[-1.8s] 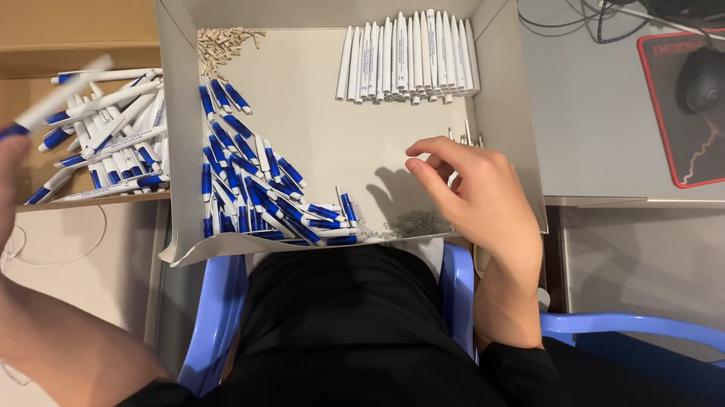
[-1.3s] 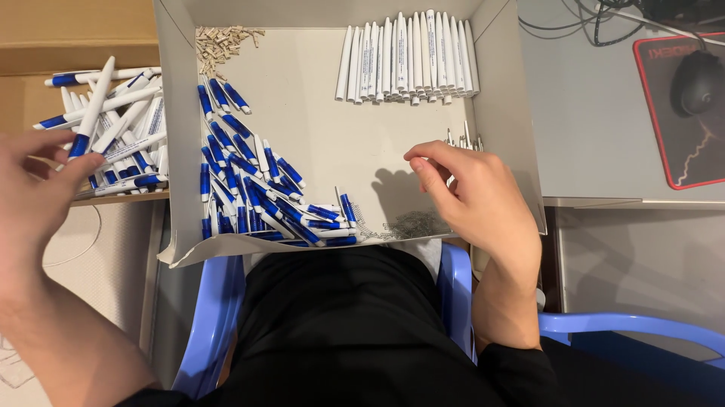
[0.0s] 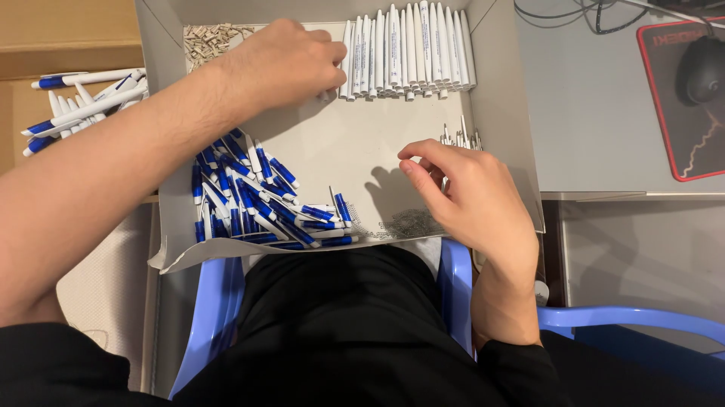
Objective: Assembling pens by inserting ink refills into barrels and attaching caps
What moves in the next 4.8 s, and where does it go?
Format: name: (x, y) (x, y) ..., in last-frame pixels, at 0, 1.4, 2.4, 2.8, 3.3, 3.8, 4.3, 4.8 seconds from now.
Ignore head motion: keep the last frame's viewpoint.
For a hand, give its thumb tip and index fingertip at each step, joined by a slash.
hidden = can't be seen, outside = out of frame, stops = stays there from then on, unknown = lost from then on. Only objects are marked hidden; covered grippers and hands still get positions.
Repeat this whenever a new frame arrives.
white pen barrel: (346, 61) (401, 146) (403, 150) (404, 150) (404, 151) (402, 155) (410, 140) (407, 137)
left hand: (320, 85)/(320, 87) (178, 32)/(188, 46) (232, 64)/(230, 66) (294, 100)/(304, 90) (248, 95)/(250, 100) (200, 69)/(210, 75) (289, 141)/(277, 150) (288, 197)/(273, 185)
right hand: (409, 162)/(403, 167) (415, 160)/(408, 147) (414, 165)/(410, 153) (414, 164)/(410, 154) (413, 165)/(410, 156) (412, 162)/(404, 152) (428, 157)/(408, 129) (423, 150)/(413, 138)

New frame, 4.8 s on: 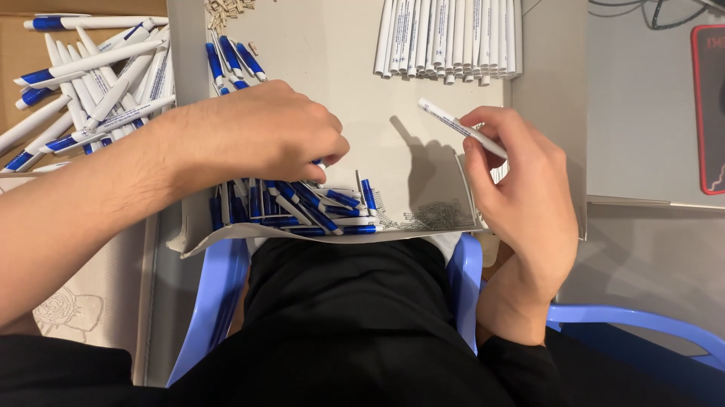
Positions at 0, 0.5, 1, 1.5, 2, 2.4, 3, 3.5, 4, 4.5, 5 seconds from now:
white pen barrel: (462, 128) (453, 133) (508, 116) (558, 130) (482, 132) (480, 154) (484, 138) (482, 140) (489, 139) (479, 156) (478, 155)
thin white ink refill: hidden hidden (458, 180) (462, 187) (442, 144) (437, 134) (452, 123) (455, 128) (465, 128) (456, 149) (455, 149)
left hand: (317, 180)/(301, 165) (326, 189)/(296, 176) (397, 118)/(390, 132) (449, 148)/(451, 146) (409, 115)/(412, 104) (415, 116)/(408, 97) (374, 189)/(363, 190) (373, 194)/(363, 192) (390, 147)/(389, 163) (404, 102)/(410, 100) (405, 103)/(407, 103)
right hand: (475, 144)/(466, 129) (468, 142)/(457, 127) (520, 117)/(531, 101) (583, 104)/(557, 115) (471, 138)/(470, 121) (470, 147)/(457, 150) (474, 138)/(462, 128) (472, 141)/(462, 132) (478, 140)/(467, 136) (470, 152)/(460, 149) (466, 150)/(458, 152)

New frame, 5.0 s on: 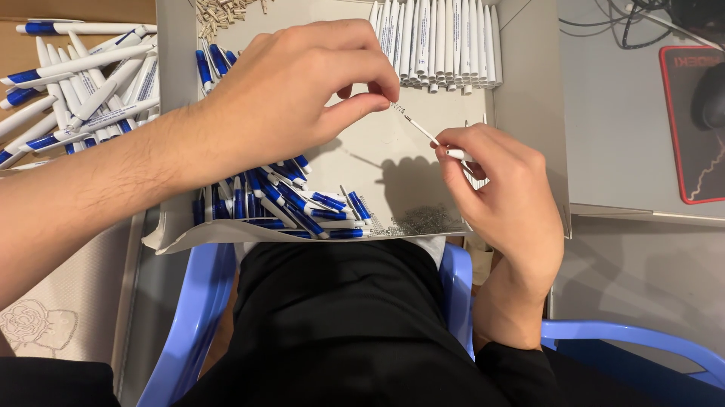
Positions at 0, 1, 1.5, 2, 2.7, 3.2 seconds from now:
white pen barrel: (458, 154) (461, 158) (458, 155) (458, 155) (378, 75) (370, 88)
thin white ink refill: (429, 137) (441, 137) (436, 141) (445, 138) (457, 133) (452, 139)
small metal spring: (400, 109) (425, 114) (420, 123) hidden hidden (431, 121)
left hand: (383, 101)/(386, 101) (281, 57)/(296, 39) (247, 31)/(238, 32) (446, 176)/(447, 128) (321, 38)/(304, 29) (319, 51)/(304, 46)

